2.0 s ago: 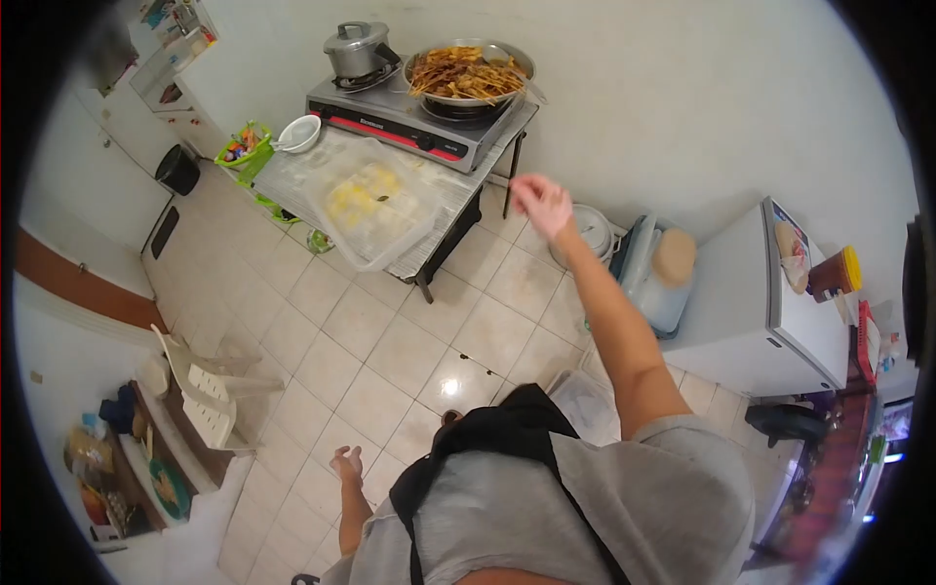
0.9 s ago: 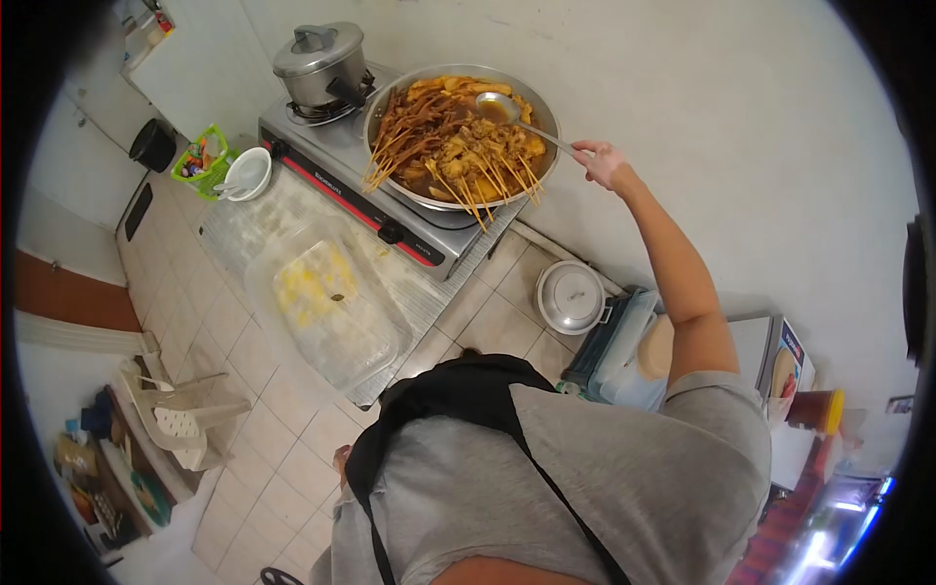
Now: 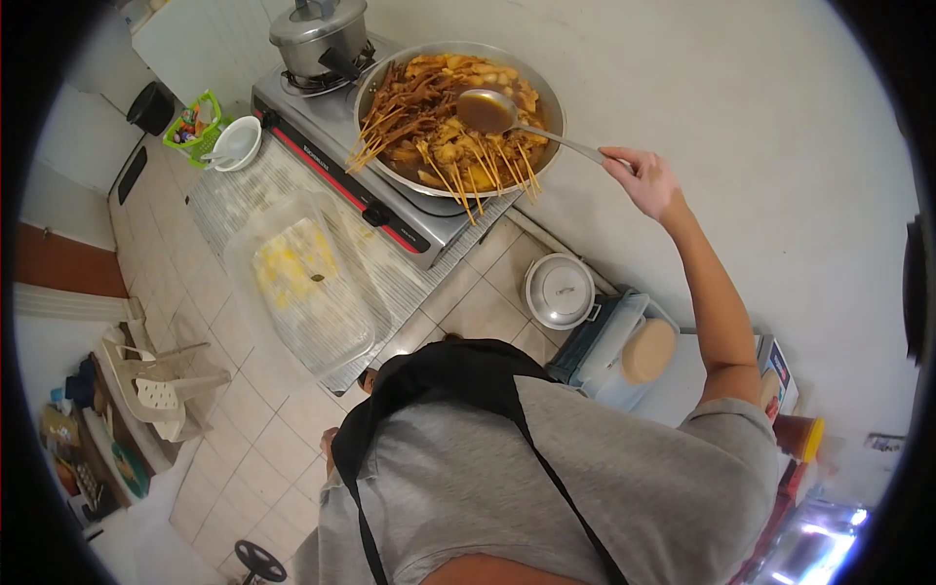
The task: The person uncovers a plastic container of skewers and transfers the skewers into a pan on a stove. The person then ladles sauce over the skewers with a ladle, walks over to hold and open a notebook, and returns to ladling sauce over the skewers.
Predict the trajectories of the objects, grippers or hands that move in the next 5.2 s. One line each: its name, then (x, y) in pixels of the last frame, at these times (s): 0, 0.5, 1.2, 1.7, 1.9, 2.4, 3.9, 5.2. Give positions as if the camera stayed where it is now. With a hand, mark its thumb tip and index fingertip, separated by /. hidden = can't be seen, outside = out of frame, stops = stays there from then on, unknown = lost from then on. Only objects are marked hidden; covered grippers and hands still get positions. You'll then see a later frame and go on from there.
metal ladle: (538, 132) (528, 117) (541, 114) (531, 144) (543, 122) (547, 100) (510, 88) (496, 110)
clear plastic container: (304, 282) (304, 282) (302, 285) (301, 280) (297, 282) (270, 307) (301, 308) (301, 308)
left hand: (345, 429)/(334, 430) (311, 410)/(311, 418) (322, 351)/(337, 358) (322, 360)/(331, 355) (320, 363)/(330, 358) (299, 398)/(304, 392) (294, 405)/(283, 415) (367, 134)/(361, 135)
right hand: (608, 163)/(606, 154) (586, 139)/(583, 135) (592, 144)/(589, 138) (607, 172)/(599, 162) (616, 160)/(610, 147) (588, 133)/(585, 126) (565, 114)/(563, 109) (558, 136)/(552, 132)

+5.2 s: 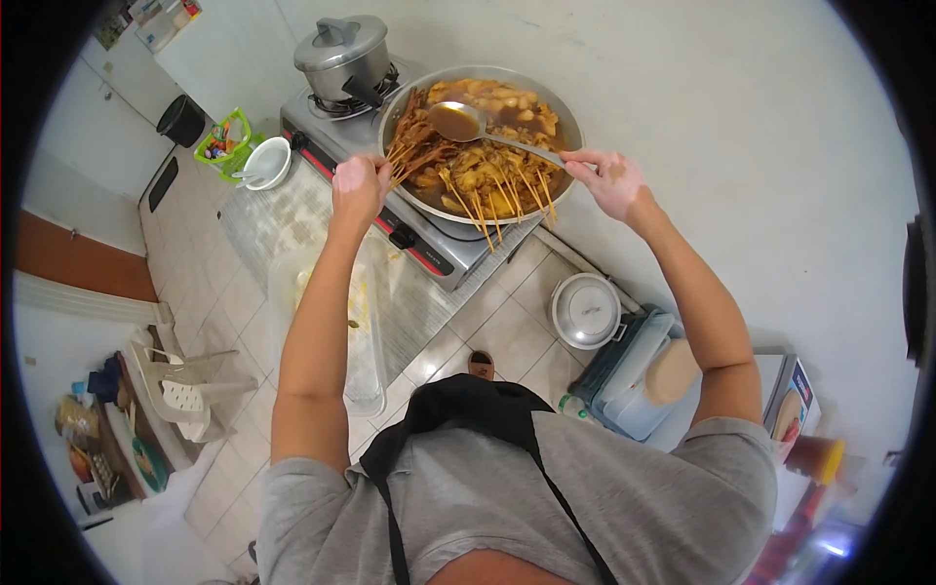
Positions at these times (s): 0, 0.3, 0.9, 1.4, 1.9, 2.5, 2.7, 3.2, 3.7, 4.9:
metal ladle: (507, 142) (497, 134) (545, 131) (547, 141) (537, 129) (479, 131) (529, 117) (547, 143) (535, 124) (548, 140)
left hand: (388, 164)/(382, 165) (389, 180)/(365, 159) (392, 160)/(365, 145) (400, 158)/(374, 136) (364, 300)/(335, 270) (335, 361)/(315, 345) (328, 366)/(309, 350) (330, 364)/(311, 349) (329, 365)/(312, 350) (322, 368)/(306, 354)
right hand: (571, 165)/(567, 159) (560, 164)/(560, 153) (597, 159)/(596, 156) (589, 170)/(589, 167) (593, 152)/(590, 150) (546, 161)/(547, 147) (584, 144)/(583, 137) (590, 170)/(587, 165) (585, 146)/(582, 140) (596, 164)/(594, 161)

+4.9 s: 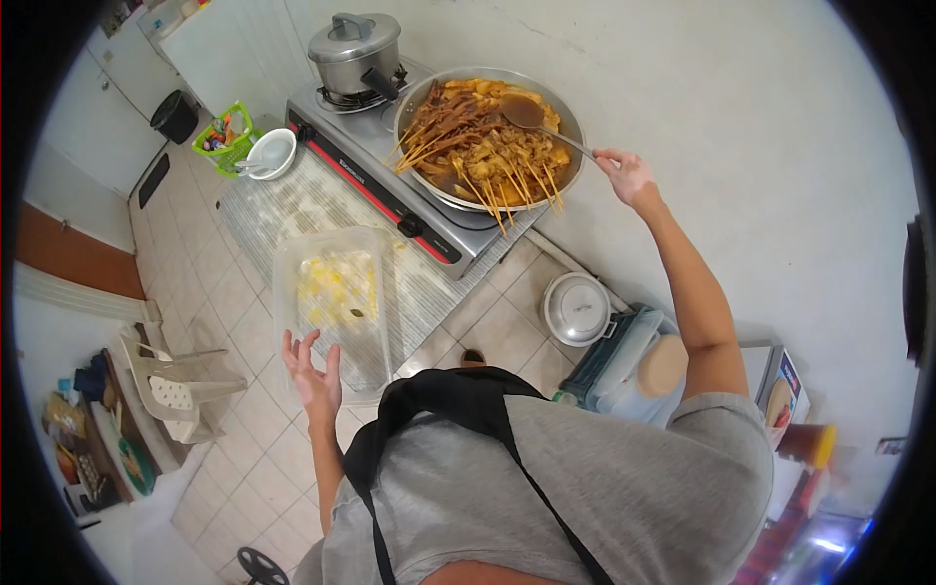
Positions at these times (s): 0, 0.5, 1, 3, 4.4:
metal ladle: (556, 135) (538, 119) (559, 140) stops

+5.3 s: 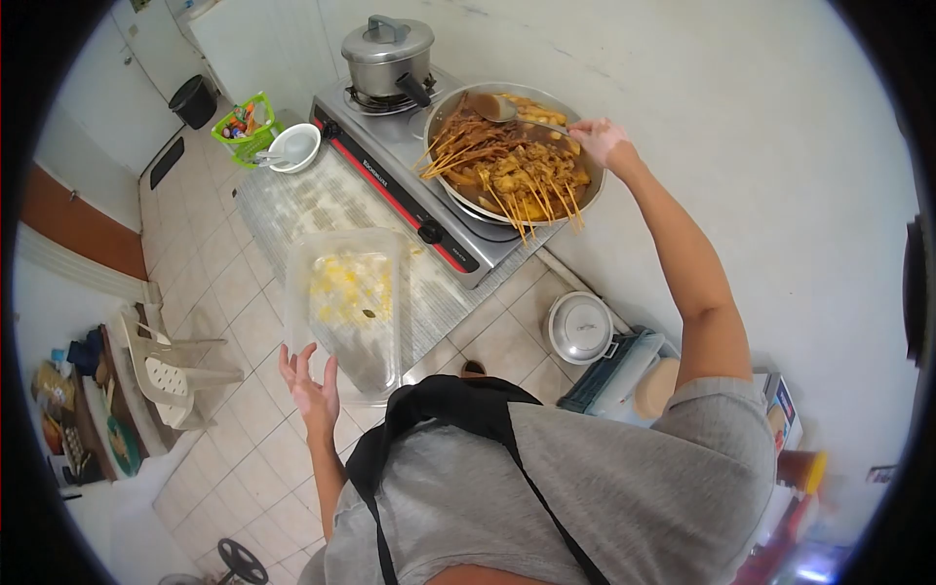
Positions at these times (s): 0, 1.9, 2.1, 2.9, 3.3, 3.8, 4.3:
metal ladle: (529, 121) (584, 160) (582, 163) (574, 164) (554, 154) (583, 165) (581, 167)
right hand: (573, 132)/(572, 131) (623, 182)/(620, 179) (618, 188)/(616, 186) (620, 189)/(617, 186) (608, 185)/(604, 176) (619, 189)/(617, 187) (614, 192)/(612, 188)

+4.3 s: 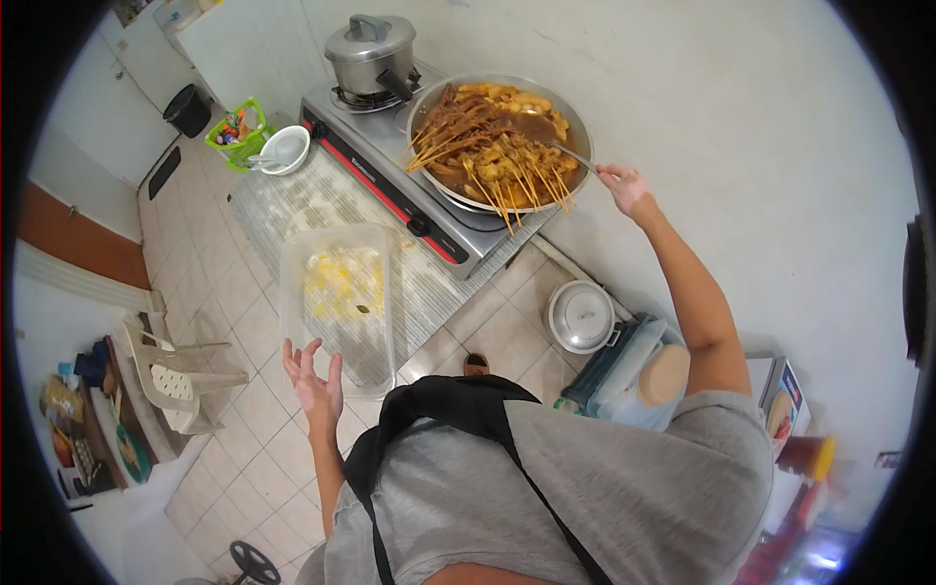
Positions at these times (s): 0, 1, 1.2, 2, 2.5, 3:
metal ladle: (566, 151) (560, 135) (567, 147) (555, 132) (564, 139) (562, 151)
right hand: (601, 174)/(599, 171) (601, 157)/(600, 154) (605, 168)/(605, 166) (600, 153)/(599, 151) (603, 158)/(602, 156) (593, 173)/(595, 172)

